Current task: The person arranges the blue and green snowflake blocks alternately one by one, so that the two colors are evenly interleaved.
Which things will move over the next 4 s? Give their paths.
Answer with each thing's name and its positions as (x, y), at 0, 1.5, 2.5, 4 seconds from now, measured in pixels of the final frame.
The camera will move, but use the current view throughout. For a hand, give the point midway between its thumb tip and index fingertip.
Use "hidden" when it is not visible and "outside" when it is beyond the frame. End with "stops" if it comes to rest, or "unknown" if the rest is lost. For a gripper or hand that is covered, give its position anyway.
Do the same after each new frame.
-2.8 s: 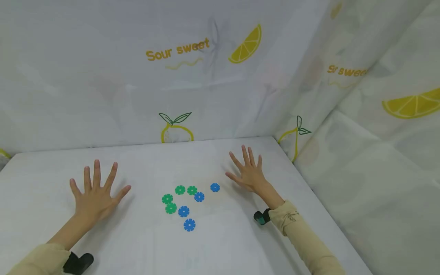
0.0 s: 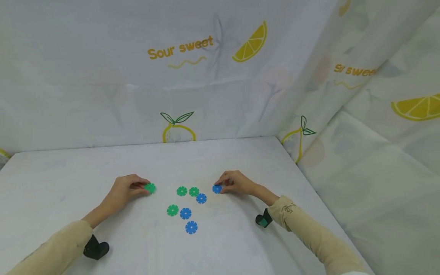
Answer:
green snowflake block: (150, 188) (142, 172) stops
left hand: (153, 190) (144, 173) stops

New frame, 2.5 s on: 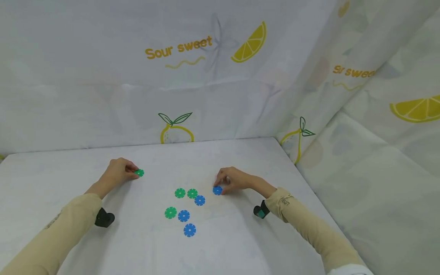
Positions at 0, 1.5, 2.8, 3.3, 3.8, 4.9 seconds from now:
blue snowflake block: (217, 190) (215, 189) (180, 168) (166, 168) (152, 169) (147, 170)
right hand: (222, 191) (220, 191) (186, 170) (171, 169) (156, 171) (152, 170)

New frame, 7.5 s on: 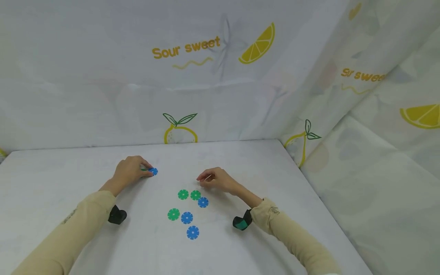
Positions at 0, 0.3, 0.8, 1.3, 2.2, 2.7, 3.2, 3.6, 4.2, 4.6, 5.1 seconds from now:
green snowflake block: (195, 195) (195, 195) (195, 195) (195, 195) (197, 194) (198, 184) (194, 171) (184, 168) (169, 170) (163, 170) (162, 170)
right hand: (204, 183) (207, 190) (204, 193) (200, 196) (201, 195) (204, 185) (199, 173) (189, 169) (174, 170) (168, 171) (166, 171)

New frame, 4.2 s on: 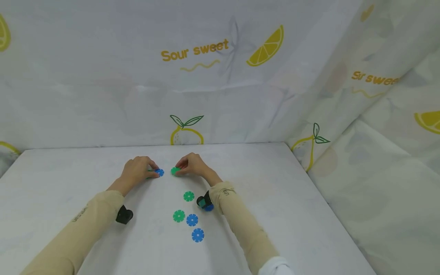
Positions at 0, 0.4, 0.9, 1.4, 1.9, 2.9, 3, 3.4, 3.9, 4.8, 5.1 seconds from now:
left hand: (162, 173) (161, 173) (162, 173) (162, 173) (163, 172) (171, 172) stops
right hand: (180, 171) (174, 172) (172, 172) (172, 172) (173, 172) (200, 171) (201, 174) (209, 188) (215, 200) (214, 206) (213, 208)

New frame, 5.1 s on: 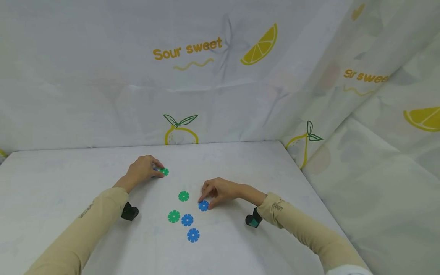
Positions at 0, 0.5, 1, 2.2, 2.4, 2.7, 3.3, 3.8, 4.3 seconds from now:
blue snowflake block: (203, 205) (203, 201) (200, 193) (182, 172) (179, 172) (176, 171) (173, 171) stops
right hand: (208, 207) (208, 203) (206, 195) (188, 173) (185, 172) (182, 172) stops

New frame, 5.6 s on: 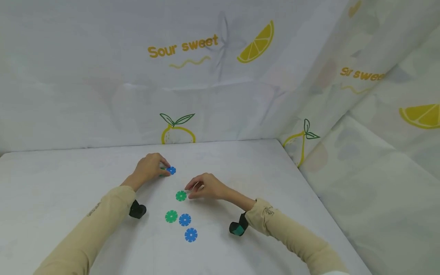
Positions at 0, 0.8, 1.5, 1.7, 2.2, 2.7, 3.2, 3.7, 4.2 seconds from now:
green snowflake block: (171, 216) (171, 216) (171, 216) (171, 216) (171, 215) (171, 214) (174, 207) (182, 197) (190, 184)
right hand: (192, 194) (175, 214) (176, 216) (175, 216) (175, 217) (175, 217) (179, 210) (187, 199) (196, 185)

